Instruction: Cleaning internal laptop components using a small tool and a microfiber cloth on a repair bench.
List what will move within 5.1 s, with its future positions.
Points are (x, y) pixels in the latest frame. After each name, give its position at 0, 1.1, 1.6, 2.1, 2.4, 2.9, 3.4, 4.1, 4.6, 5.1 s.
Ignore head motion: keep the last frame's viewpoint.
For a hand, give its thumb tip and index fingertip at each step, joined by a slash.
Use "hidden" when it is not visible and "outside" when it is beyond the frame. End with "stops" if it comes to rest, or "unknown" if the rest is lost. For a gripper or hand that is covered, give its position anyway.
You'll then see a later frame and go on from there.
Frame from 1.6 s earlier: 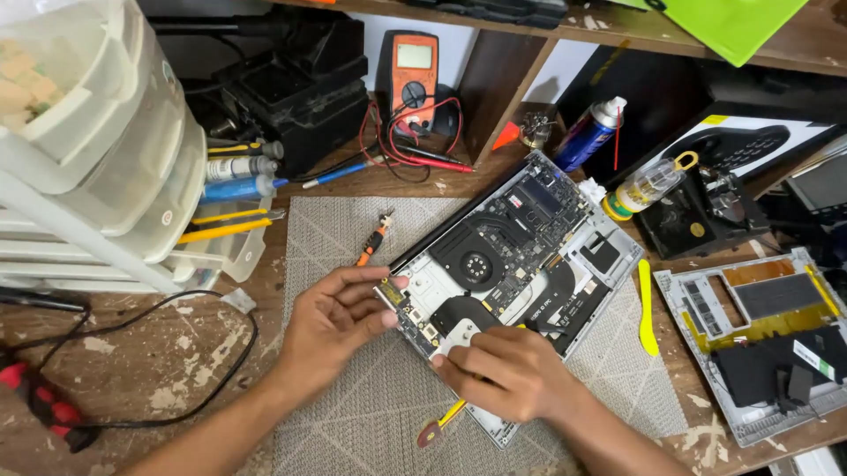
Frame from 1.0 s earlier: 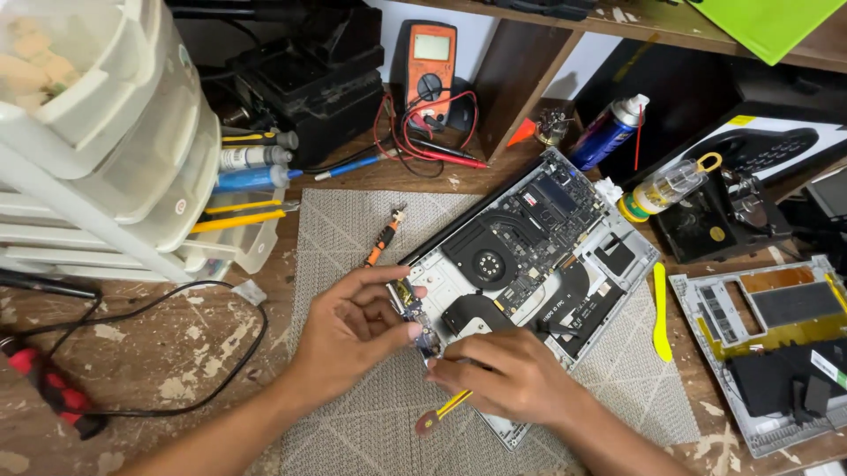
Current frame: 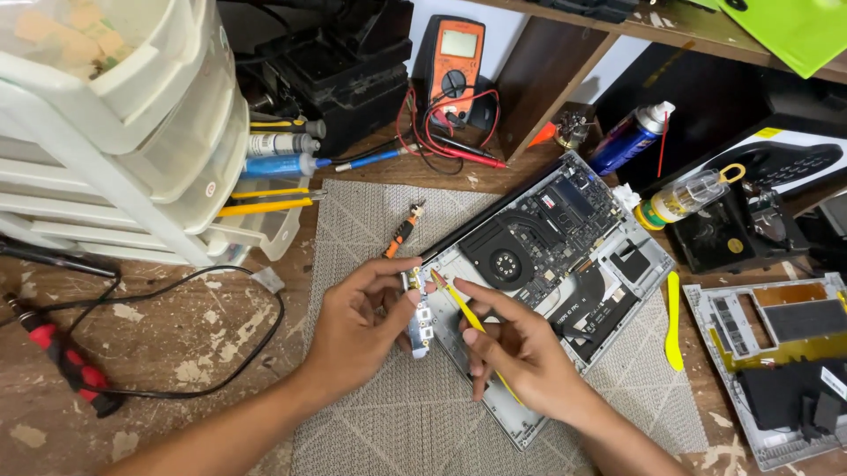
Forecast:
small narrow circuit board: (420, 313) (406, 291) (408, 297) (424, 315) (425, 316) (422, 311) (441, 324) stops
small yellow-handled brush: (475, 324) (467, 343) (466, 342) (456, 342) (452, 339) (452, 336) (472, 342) (460, 329) (478, 339) (482, 343)
left hand: (419, 304)/(421, 262) (398, 276)/(386, 258) (398, 277)/(389, 264) (418, 297)/(407, 293) (419, 299)/(412, 288) (416, 290)/(406, 293) (440, 341)/(438, 292) (436, 335)/(431, 276) (423, 313)/(435, 275) (415, 305)/(424, 273)
right hand: (466, 340)/(453, 286) (468, 354)/(466, 350) (472, 350)/(484, 370) (457, 358)/(459, 364) (459, 353)/(461, 363) (455, 350)/(458, 359) (459, 341)/(459, 346) (469, 344)/(465, 348) (471, 343)/(477, 354) (476, 345)/(479, 357)

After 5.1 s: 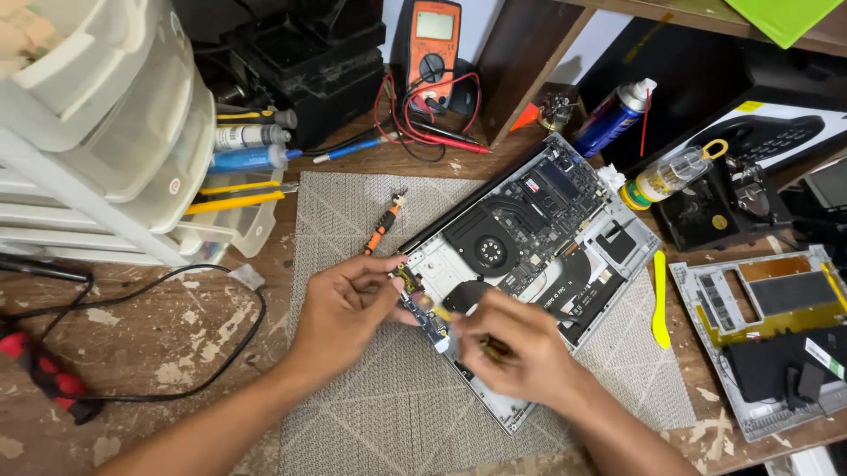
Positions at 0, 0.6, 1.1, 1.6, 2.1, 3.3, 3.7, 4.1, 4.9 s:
small narrow circuit board: (423, 308) (433, 305) (438, 302) (438, 304) (430, 306) (438, 332) (440, 338) (436, 326) (435, 326)
small yellow-handled brush: (466, 331) (465, 317) (482, 314) (481, 312) (476, 318) (456, 331) (462, 308) (456, 317) (451, 317)
left hand: (399, 295)/(407, 263) (404, 291)/(417, 268) (413, 317)/(421, 277) (416, 321)/(421, 275) (420, 325)/(424, 278) (433, 344)/(437, 266) (434, 358)/(448, 285) (429, 348)/(443, 293) (429, 346)/(445, 291)
right hand: (460, 332)/(464, 345) (439, 340)/(453, 311) (454, 326)/(457, 299) (454, 327)/(456, 298) (452, 336)/(453, 306) (449, 338)/(457, 341) (460, 318)/(464, 320) (464, 325)/(461, 321) (463, 327)/(457, 323)

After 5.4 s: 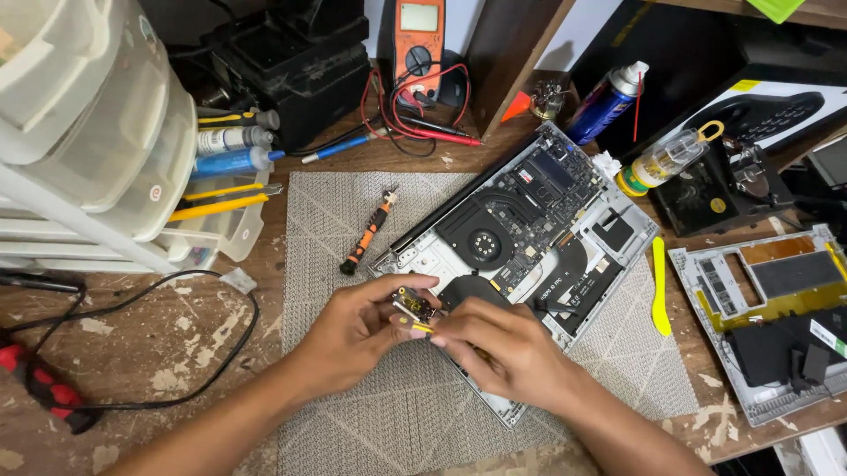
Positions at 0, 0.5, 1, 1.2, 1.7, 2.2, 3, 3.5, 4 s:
small narrow circuit board: (418, 309) (429, 325) (425, 316) (432, 329) (430, 327) (427, 321) (421, 307) (419, 303) (417, 311)
small yellow-handled brush: (427, 329) (434, 309) (428, 326) (432, 314) (436, 322) (437, 307) (447, 314) (438, 320) (428, 322)
left hand: (421, 336)/(434, 282) (425, 343)/(438, 279) (424, 341)/(439, 272) (427, 345)/(442, 272) (421, 345)/(435, 269) (417, 336)/(433, 275) (415, 328)/(426, 265) (416, 328)/(426, 267) (423, 339)/(439, 272)
right hand: (441, 339)/(433, 335) (450, 322)/(441, 319) (446, 336)/(436, 334) (451, 324)/(441, 325) (455, 332)/(443, 331) (457, 316)/(444, 316) (466, 320)/(451, 323) (455, 327)/(442, 324) (447, 332)/(437, 333)

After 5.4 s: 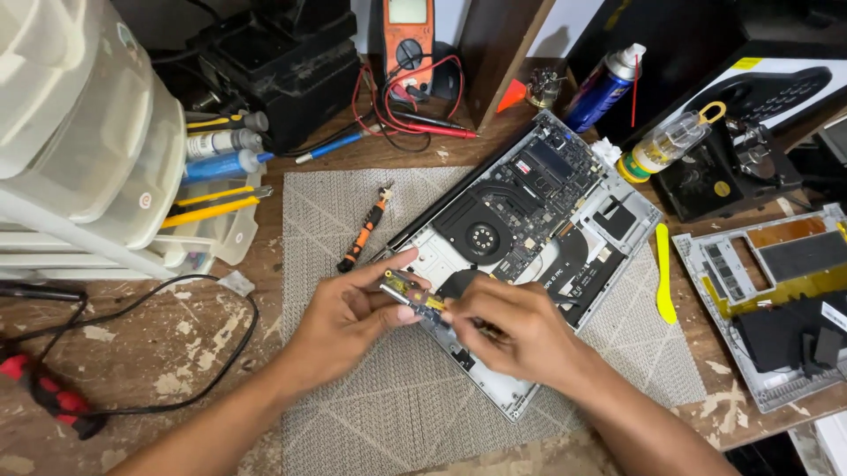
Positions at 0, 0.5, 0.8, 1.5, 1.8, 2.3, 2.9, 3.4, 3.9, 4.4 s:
small narrow circuit board: (417, 299) (418, 300) (419, 299) (421, 307) (426, 320) (403, 282) (403, 275) (416, 300) (422, 300) (415, 293)
small yellow-handled brush: (443, 308) (444, 304) (443, 300) (449, 319) (450, 320) (455, 320) (484, 334) (454, 318) (462, 298) (466, 308)
left hand: (408, 322)/(413, 255) (408, 315)/(418, 260) (406, 311)/(419, 259) (411, 320)/(427, 266) (424, 342)/(441, 296) (398, 299)/(408, 256) (382, 278)/(389, 237) (403, 303)/(420, 258) (403, 307)/(422, 259) (390, 302)/(407, 259)
right hand: (451, 316)/(452, 326) (451, 313)/(452, 323) (451, 312)/(451, 320) (447, 325)/(453, 337) (439, 320)/(433, 321) (452, 326)/(461, 336) (480, 343)/(489, 348) (446, 325)/(454, 331) (453, 306)/(462, 314) (462, 316)/(479, 326)

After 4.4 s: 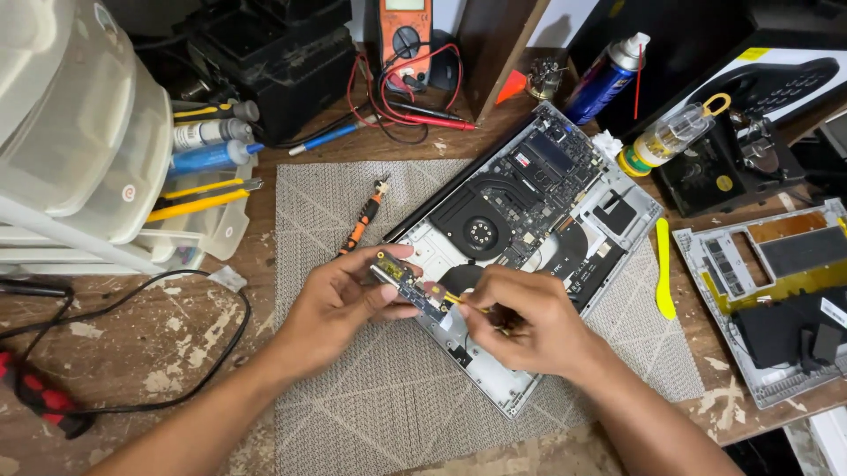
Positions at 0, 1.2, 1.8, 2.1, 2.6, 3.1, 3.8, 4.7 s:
small narrow circuit board: (412, 288) (401, 275) (413, 295) (405, 312) (399, 314) (396, 316) (359, 295) hidden
small yellow-handled brush: (463, 304) (476, 285) (479, 278) (466, 294) (449, 310) (426, 330) (442, 385) (420, 374)
left hand: (386, 298)/(403, 254) (379, 277)/(392, 239) (397, 297)/(410, 258) (401, 303)/(411, 280) (398, 295)/(410, 278) (405, 296)/(414, 287) (366, 269)/(381, 232) (338, 266)/(379, 250)
right hand: (460, 312)/(477, 322) (466, 294)/(480, 307) (477, 285)/(477, 288) (466, 299)/(459, 293) (451, 318)/(443, 317) (429, 337)/(418, 332) (403, 365)/(402, 352) (491, 68)/(458, 94)

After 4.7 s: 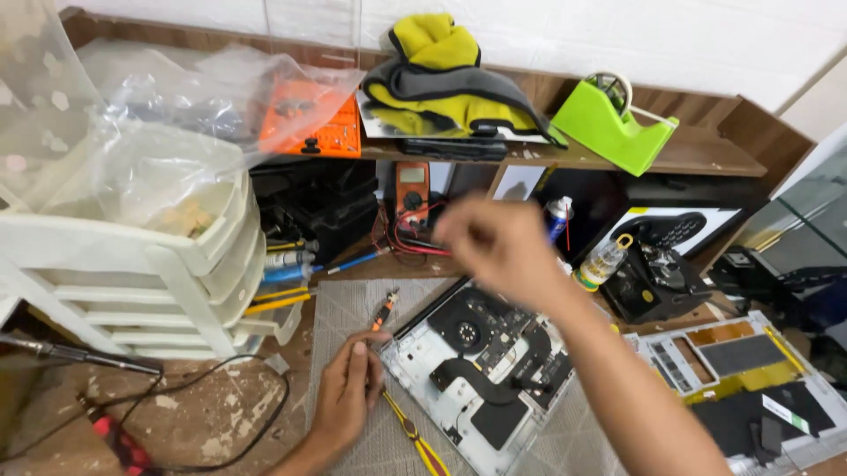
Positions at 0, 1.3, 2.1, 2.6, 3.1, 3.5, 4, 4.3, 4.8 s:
small narrow circuit board: hidden (259, 383) outside outside outside (297, 444) (350, 414) (390, 416) (475, 399)
yellow and gray microfiber cloth: (447, 86) outside outside outside outside outside outside outside (600, 409)
left hand: (363, 346)/(391, 337) (303, 369)/(303, 346) outside outside outside/(286, 431) (364, 443)/(340, 416) (355, 391)/(357, 391) (401, 387)/(400, 396) (487, 379)/(484, 386)
right hand: (454, 228)/(439, 240) (393, 451)/(347, 451) outside/(317, 452) (328, 475)/(320, 462) (327, 419)/(322, 434) (337, 437)/(346, 405) (391, 473)/(389, 463) outside (547, 388)/(540, 376)

